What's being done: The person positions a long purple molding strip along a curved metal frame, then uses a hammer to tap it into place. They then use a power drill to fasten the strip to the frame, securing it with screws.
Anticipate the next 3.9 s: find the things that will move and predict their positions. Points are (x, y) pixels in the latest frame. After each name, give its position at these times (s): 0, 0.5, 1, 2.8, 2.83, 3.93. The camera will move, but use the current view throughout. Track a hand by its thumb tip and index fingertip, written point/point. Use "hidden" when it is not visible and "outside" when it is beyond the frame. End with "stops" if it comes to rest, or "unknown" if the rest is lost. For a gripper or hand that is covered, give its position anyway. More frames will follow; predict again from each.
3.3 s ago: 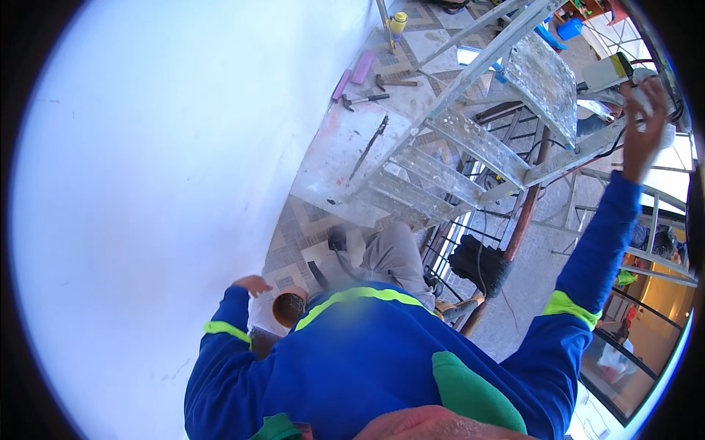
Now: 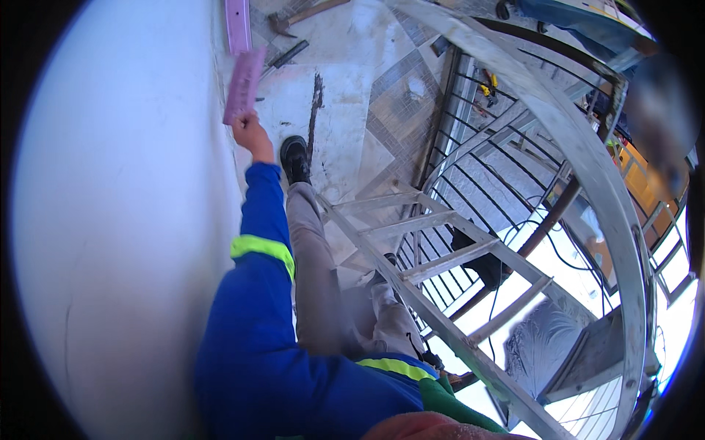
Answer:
short purple metal channel piece: (243, 86) hidden outside (488, 408) (492, 404) (555, 358)
left hand: (252, 111)/(248, 113) (312, 229)/(305, 235) (379, 413)/(386, 421) (468, 344)/(465, 331) (471, 340)/(468, 327) (617, 320)/(627, 287)

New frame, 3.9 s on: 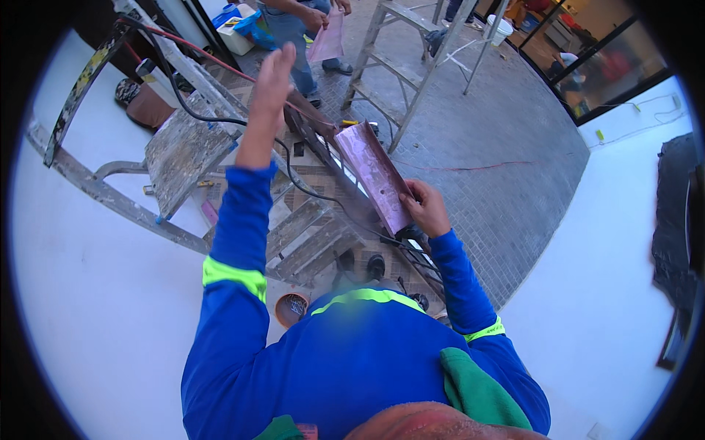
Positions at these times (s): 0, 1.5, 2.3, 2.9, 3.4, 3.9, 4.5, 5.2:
short purple metal channel piece: (373, 178) (382, 198) (386, 215) (373, 201) (385, 199) (377, 216) (379, 225) (377, 223)
long purple metal molding strip: (327, 36) (359, 104) (356, 119) (354, 115) (353, 118) (355, 119) (359, 129) (358, 130)
left hand: (290, 49)/(282, 53) (363, 152)/(362, 156) (380, 210)/(381, 197) (366, 189)/(344, 180) (354, 170)/(357, 178) (359, 176)/(361, 179) (373, 196)/(361, 184) (361, 180)/(358, 182)
right hand: (402, 195)/(400, 184) (394, 216)/(398, 205) (399, 185)/(391, 179) (389, 218)/(391, 202) (400, 215)/(401, 202) (389, 224)/(389, 216) (392, 236)/(392, 225) (391, 238)/(392, 224)

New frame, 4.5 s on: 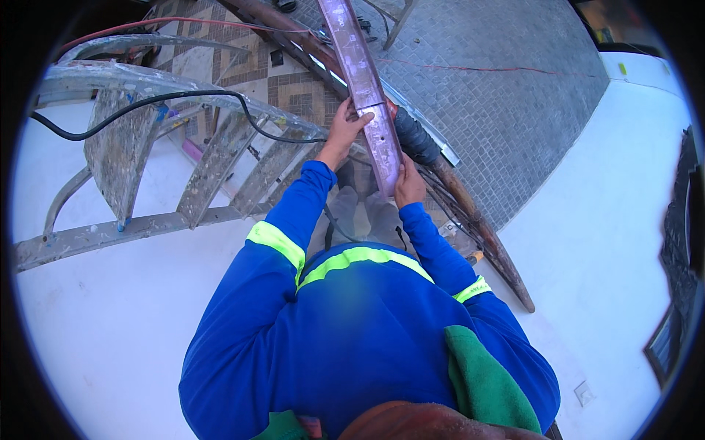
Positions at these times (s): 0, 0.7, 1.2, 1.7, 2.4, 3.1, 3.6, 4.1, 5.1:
short purple metal channel piece: (382, 148) (379, 145) (377, 143) (377, 145) (407, 146) (402, 156) (400, 162) (405, 131) (413, 154)
long purple metal molding strip: (346, 33) (345, 33) (345, 32) (346, 27) (361, 24) (352, 36) (346, 33) (350, 25) (346, 48)
left hand: (373, 114)/(356, 97) (355, 94)/(352, 94) (365, 114)/(356, 103) (352, 83)/(352, 88) (354, 60)/(392, 67) (348, 81)/(391, 88) (347, 89)/(390, 96) (369, 76)/(386, 82) (334, 228)/(325, 218)
right hand: (400, 164)/(399, 149) (398, 164)/(399, 147) (393, 166)/(395, 147) (394, 164)/(396, 147) (399, 181)/(432, 146) (396, 192)/(426, 158) (397, 194)/(423, 161) (408, 162)/(431, 132) (382, 228)/(385, 201)

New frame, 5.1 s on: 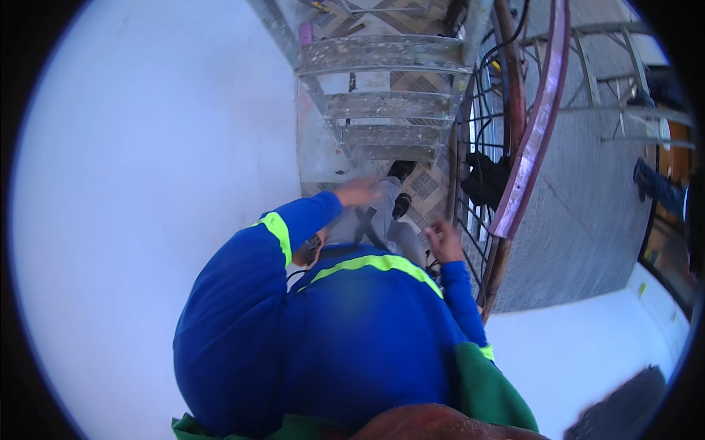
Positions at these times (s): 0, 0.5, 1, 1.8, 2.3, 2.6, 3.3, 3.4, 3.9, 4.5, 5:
short purple metal channel piece: (510, 211) (510, 211) (510, 211) (510, 211) (510, 211) (510, 211) (510, 211) (510, 211) (510, 211) (508, 215) (483, 186)
long purple metal molding strip: (549, 99) (549, 99) (549, 99) (549, 99) (549, 99) (549, 99) (549, 99) (549, 99) (549, 99) (561, 124) (531, 81)
wooden-handled claw hammer: hidden hidden (332, 37) (332, 37) (333, 45) (322, 43) (245, 91) (254, 110) (473, 297) (491, 307) (472, 257)
left hand: (384, 200)/(380, 186) (323, 209)/(311, 215) (307, 103)/(308, 107) (340, 59)/(342, 59) (333, 60)/(334, 61) (333, 60)/(334, 62) (278, 125)/(280, 118) (282, 147)/(285, 139) (441, 274)/(452, 269) (521, 235)/(539, 230) (509, 119)/(540, 137)
right hand: (425, 235)/(443, 218) (401, 242)/(412, 244) (371, 41)/(381, 30) (339, 25)/(398, 23) (344, 24)/(402, 25) (343, 26)/(401, 26) (332, 163)/(332, 134) (336, 193)/(334, 155) (416, 271)/(436, 250) (455, 282)/(472, 277) (460, 240)/(454, 231)

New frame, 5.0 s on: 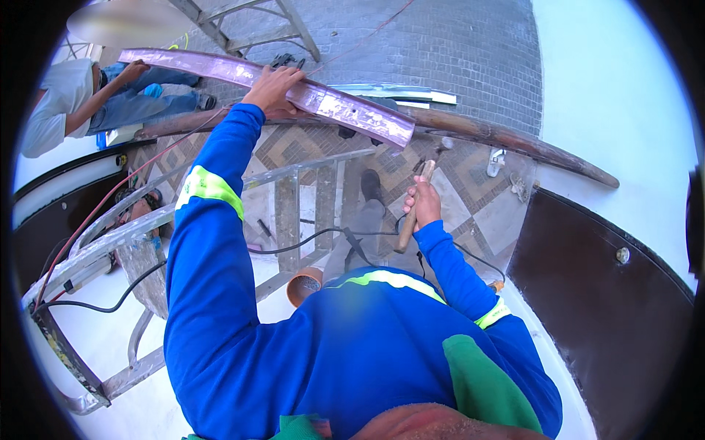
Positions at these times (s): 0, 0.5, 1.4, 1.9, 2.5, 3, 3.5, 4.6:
short purple metal channel piece: (376, 122) (381, 131) (390, 134) (386, 137) (389, 136) (392, 135) (391, 129) (396, 131)
long purple metal molding strip: (256, 76) (260, 80) (268, 83) (265, 84) (268, 85) (270, 84) (273, 82) (275, 86)
wooden-handled claw hammer: (419, 192) (411, 191) (419, 198) (419, 199) (422, 195) (437, 203) (425, 194) (440, 196)
left hand: (290, 112)/(305, 74) (297, 114)/(311, 78) (308, 119)/(320, 82) (310, 121)/(322, 84) (316, 121)/(329, 84) (323, 121)/(336, 85) (329, 118)/(341, 82) (347, 107)/(347, 86)
right hand: (417, 177)/(410, 178) (407, 184)/(405, 191) (416, 188)/(411, 193) (411, 189)/(410, 195) (414, 185)/(413, 188) (422, 188)/(421, 191) (412, 192)/(416, 185) (424, 197)/(432, 179)

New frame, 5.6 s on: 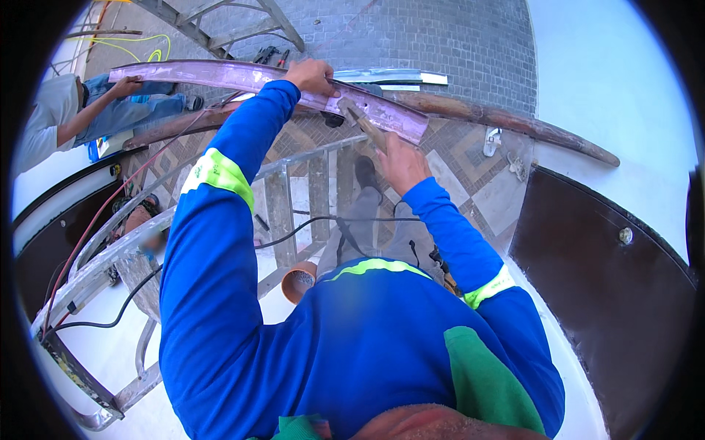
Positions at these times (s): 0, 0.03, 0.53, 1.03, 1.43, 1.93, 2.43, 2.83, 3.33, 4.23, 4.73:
short purple metal channel piece: (393, 119) (394, 120) (393, 115) (394, 113) (395, 113) (395, 117) (389, 115) (380, 129) (391, 187) (391, 115) (422, 108)
long purple metal molding strip: (258, 78) (259, 78) (259, 75) (260, 75) (260, 73) (262, 69) (256, 71) (255, 80) (250, 117) (275, 82) (304, 73)
wooden-handled claw hammer: (376, 136) (375, 136) (378, 133) (380, 128) (383, 128) (444, 159) (465, 171) (479, 146) (461, 147) (483, 154) (481, 131)
left hand: (335, 97)/(326, 80) (336, 98)/(327, 81) (335, 94)/(323, 79) (335, 94)/(324, 77) (336, 93)/(326, 76) (341, 94)/(334, 77) (341, 104)/(330, 113) (339, 111)/(340, 107) (333, 145)/(344, 130) (348, 104)/(344, 108) (384, 97)/(370, 102)
right hand: (380, 149)/(391, 140) (380, 151)/(391, 142) (380, 148)/(392, 138) (380, 142)/(392, 134) (382, 142)/(394, 133) (432, 163)/(437, 161) (451, 176)/(454, 172) (472, 158)/(473, 144) (462, 160)/(455, 155) (479, 159)/(480, 163) (482, 144)/(483, 136)

